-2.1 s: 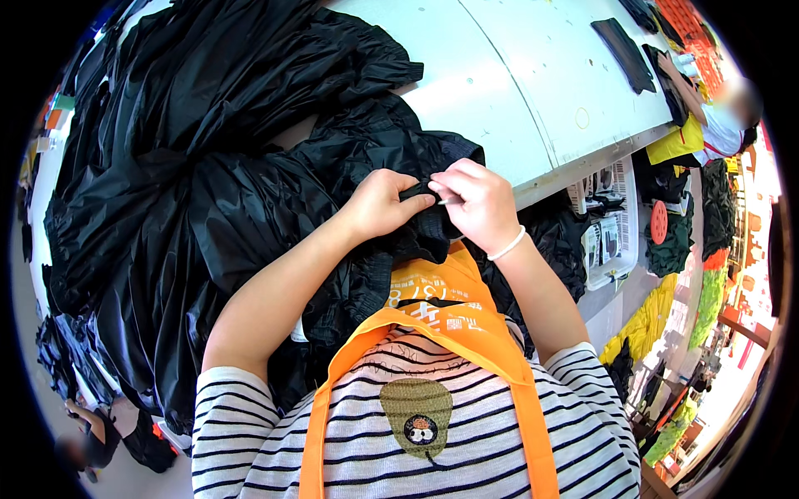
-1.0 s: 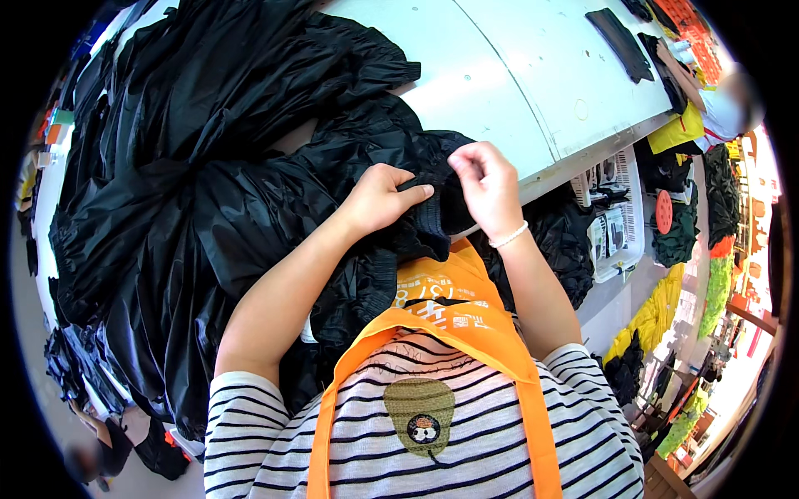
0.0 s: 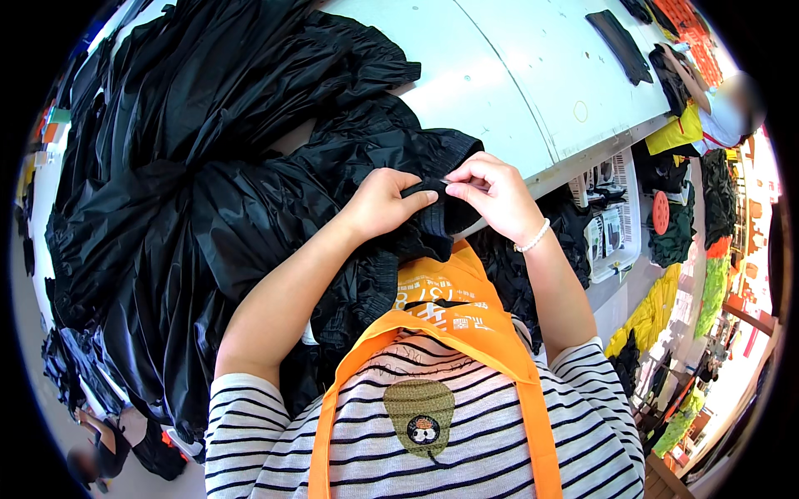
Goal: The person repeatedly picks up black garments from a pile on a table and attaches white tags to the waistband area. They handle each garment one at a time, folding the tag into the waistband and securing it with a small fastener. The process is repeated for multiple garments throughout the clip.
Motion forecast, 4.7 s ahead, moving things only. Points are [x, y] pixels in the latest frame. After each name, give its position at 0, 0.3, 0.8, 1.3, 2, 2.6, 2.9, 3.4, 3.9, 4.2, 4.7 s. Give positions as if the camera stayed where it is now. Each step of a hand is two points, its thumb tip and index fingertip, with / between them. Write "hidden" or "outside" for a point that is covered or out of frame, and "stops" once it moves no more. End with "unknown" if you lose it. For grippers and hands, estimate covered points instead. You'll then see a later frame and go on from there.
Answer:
small metal thread snips: [464, 183] [462, 186] [462, 185] [456, 179] [453, 183] [452, 185] [464, 170] [459, 173] [454, 176] [491, 164] [449, 178]
left hand: [430, 197]/[417, 199] [430, 200]/[420, 199] [432, 200]/[423, 196] [431, 194]/[404, 200] [432, 195]/[406, 199] [429, 199]/[422, 185] [429, 198]/[421, 187] [425, 193]/[416, 185] [423, 192]/[408, 187] [427, 188]/[403, 191] [428, 192]/[411, 189]
right hand: [450, 192]/[453, 183] [447, 196]/[449, 184] [443, 189]/[443, 178] [436, 180]/[442, 174] [448, 190]/[454, 180] [447, 193]/[446, 183] [449, 183]/[452, 172] [509, 157]/[513, 177] [436, 177]/[440, 172] [474, 164]/[481, 156] [449, 185]/[453, 175]

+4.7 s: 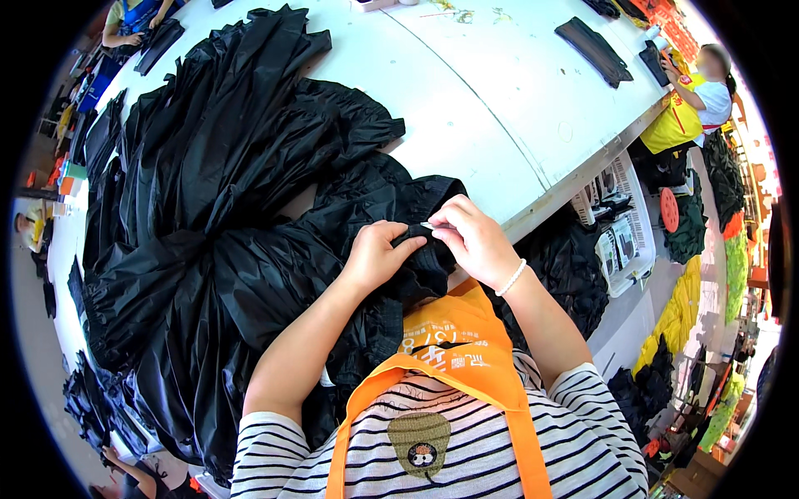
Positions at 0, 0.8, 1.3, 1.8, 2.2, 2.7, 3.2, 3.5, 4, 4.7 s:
small metal thread snips: [437, 227] [438, 200] [449, 238] [437, 214] [417, 201] [421, 197] [432, 220] [448, 191] [437, 208] [412, 209]
black elastic-waist pants: [399, 217] [390, 218] [393, 240] [397, 231] [397, 224] [379, 224] [391, 233] stops
left hand: [422, 242]/[407, 241] [422, 257]/[419, 239] [364, 205]/[362, 195] [394, 252]/[400, 241] [393, 239]/[401, 230] [400, 236]/[406, 222] [393, 227]/[400, 220] [385, 214]/[392, 208] [382, 212]/[389, 207] [379, 211]/[386, 205]
right hand: [438, 234]/[440, 224] [415, 203]/[424, 209] [433, 243]/[427, 236] [413, 220]/[412, 225] [389, 211]/[397, 193] [411, 206]/[401, 191] [408, 215]/[414, 211] [427, 192]/[424, 198] [422, 197]/[426, 198] [404, 215]/[413, 209]

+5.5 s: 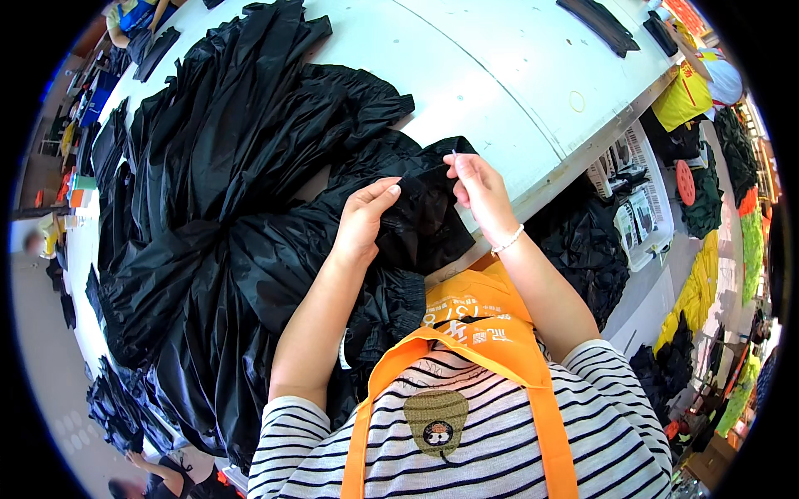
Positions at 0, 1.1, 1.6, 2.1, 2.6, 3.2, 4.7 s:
small metal thread snips: [456, 162] [467, 192] [452, 210] [483, 177] [418, 183] [392, 174] hidden
black elastic-waist pants: [409, 203] [393, 330] [391, 307] stops
black elastic-waist pants: hidden [403, 204] [398, 209] [396, 209] [394, 206] [395, 204] [385, 178]
left hand: [396, 189]/[407, 183] [411, 321]/[400, 314] [393, 200]/[379, 198] [350, 209]/[352, 196] [378, 224]/[385, 194] [378, 207]/[368, 192] [391, 179]/[388, 172]
right hand: [460, 157]/[446, 160] [444, 197]/[450, 192] [428, 223]/[424, 211] [461, 175]/[456, 177] [397, 195]/[382, 170] [366, 195]/[362, 175] [383, 146]/[390, 154]

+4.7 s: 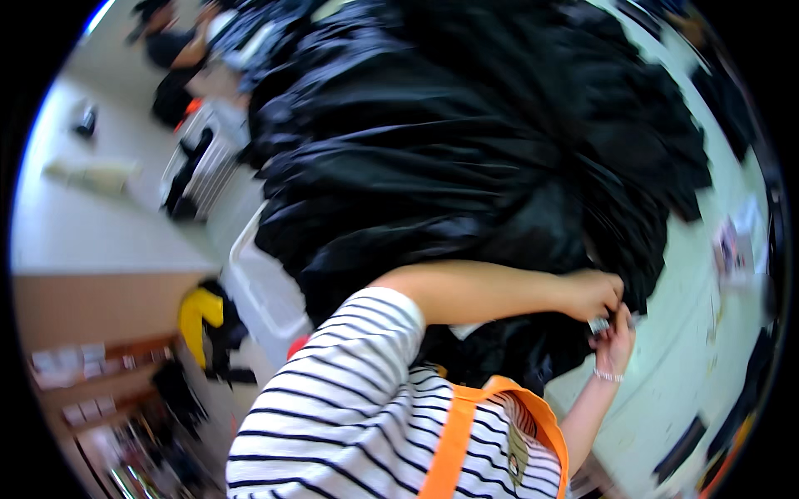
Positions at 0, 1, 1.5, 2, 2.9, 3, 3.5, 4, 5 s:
black elastic-waist pants: [599, 306] [586, 320] [587, 325] [587, 326] [584, 326] [584, 326] [582, 326] [586, 327] [576, 323]
left hand: [602, 315]/[607, 311] [596, 288]/[605, 283] [591, 292]/[600, 290] [593, 293]/[601, 292] [593, 294]/[601, 291] [593, 293]/[602, 291] [596, 294]/[603, 290] [599, 293]/[608, 298] [587, 311]/[594, 301]
right hand: [624, 302]/[616, 307] [609, 315]/[617, 305] [604, 304]/[611, 295] [604, 305]/[609, 297] [606, 304]/[613, 296] [606, 303]/[613, 295] [604, 303]/[617, 295] [601, 300]/[611, 307] [596, 314]/[608, 309]

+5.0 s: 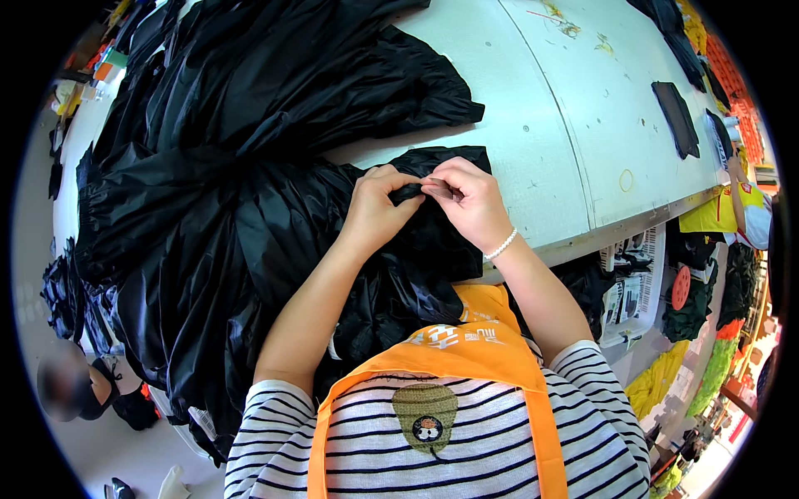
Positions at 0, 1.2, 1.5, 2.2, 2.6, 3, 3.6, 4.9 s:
small metal thread snips: [439, 186] [460, 155] [447, 184] [440, 189] [435, 191] [466, 168] [365, 338] hidden
black elastic-waist pants: [427, 218] [427, 213] [429, 217] [427, 218] [428, 218] [431, 218] [373, 302] [355, 307]
black elastic-waist pants: hidden hidden hidden hidden hidden hidden [408, 99] [406, 187]
left hand: [421, 199]/[417, 184] [415, 193]/[412, 185] [416, 194]/[415, 184] [419, 202]/[421, 189] [419, 205]/[421, 190] [421, 224]/[417, 210] [402, 241]/[400, 231] [338, 317]/[320, 315]
right hand: [427, 192]/[428, 176] [444, 160]/[449, 158] [441, 191]/[443, 183] [436, 199]/[436, 187] [433, 201]/[431, 190] [441, 188]/[450, 143] [365, 344]/[361, 318] [418, 116]/[442, 132]

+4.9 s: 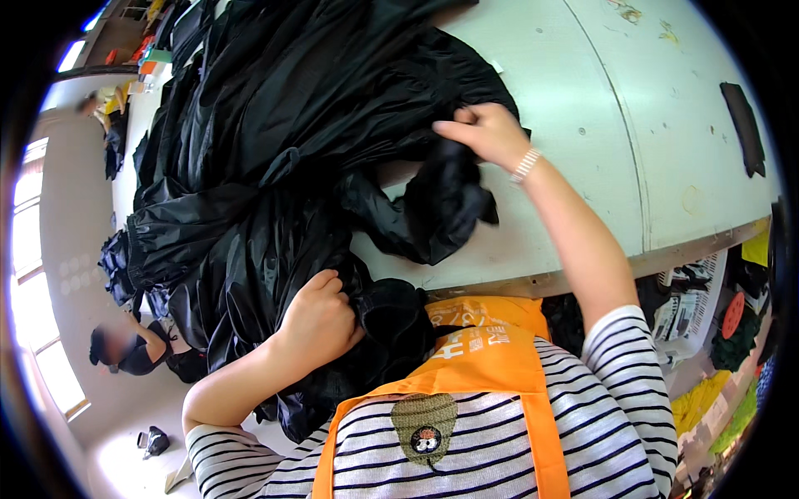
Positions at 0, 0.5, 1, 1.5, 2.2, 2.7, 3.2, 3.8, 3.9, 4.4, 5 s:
small metal thread snips: hidden [589, 213] [578, 207] [618, 260] [516, 221] [540, 247] [540, 232] [513, 238] [506, 238] [491, 241] [483, 248]
black elastic-waist pants: [375, 318] [410, 322] [395, 341] [377, 379] stops
black elastic-waist pants: [437, 200] [475, 191] [478, 214] [492, 237] [478, 270] [477, 258] [475, 250] [476, 249] [475, 250] stops
left hand: [357, 326]/[341, 322] [438, 289]/[450, 277] [448, 313]/[453, 290] [449, 223]/[461, 247] [463, 278]/[469, 265] [466, 269]/[471, 254] [461, 247]/[468, 232] [448, 236]/[460, 228] [449, 239]/[461, 230] [458, 247]/[467, 233] [461, 253]/[469, 239]
right hand: [445, 125]/[474, 142] [557, 207]/[572, 179] [554, 203]/[553, 216] [576, 243]/[588, 212] [472, 227]/[479, 208] [498, 235]/[492, 222] [489, 228]/[489, 224] [503, 245]/[517, 226] [497, 247]/[510, 231] [484, 251]/[496, 238] [477, 256]/[487, 241]

